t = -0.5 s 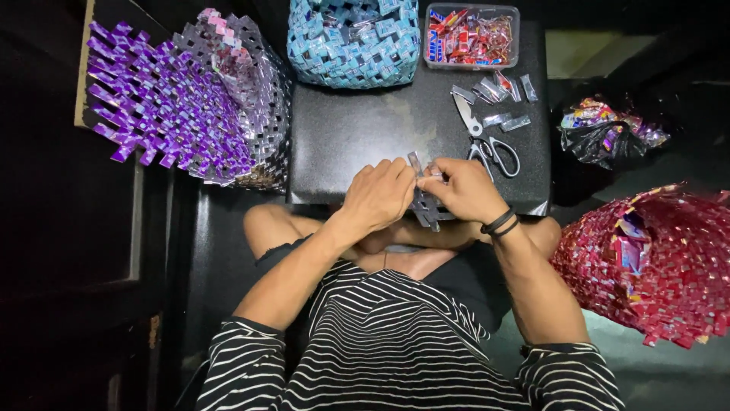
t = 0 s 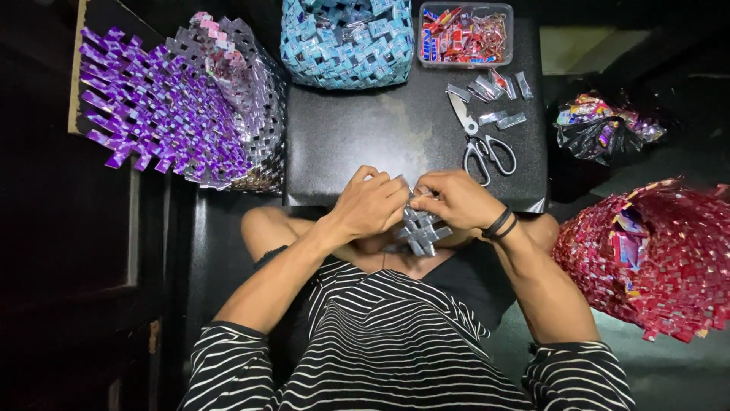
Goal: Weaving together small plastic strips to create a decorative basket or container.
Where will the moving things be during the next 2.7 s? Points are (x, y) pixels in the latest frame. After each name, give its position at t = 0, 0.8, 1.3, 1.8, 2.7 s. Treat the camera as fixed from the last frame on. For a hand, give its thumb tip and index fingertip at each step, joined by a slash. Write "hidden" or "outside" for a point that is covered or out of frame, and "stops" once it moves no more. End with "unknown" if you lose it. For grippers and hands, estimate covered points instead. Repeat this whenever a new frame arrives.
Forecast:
small woven silver strip piece: (420, 225) (407, 182) (393, 155) (387, 146) (374, 133)
folded silver plastic strip: (524, 86) (524, 86) (524, 86) (532, 88) (434, 136)
left hand: (405, 200)/(398, 199) (394, 156)/(398, 158) (384, 138)/(384, 132) (366, 132)/(362, 114) (431, 145)/(429, 136)
right hand: (417, 204)/(428, 200) (409, 168)/(412, 164) (403, 143)/(414, 134) (530, 102)/(542, 99) (440, 148)/(448, 126)

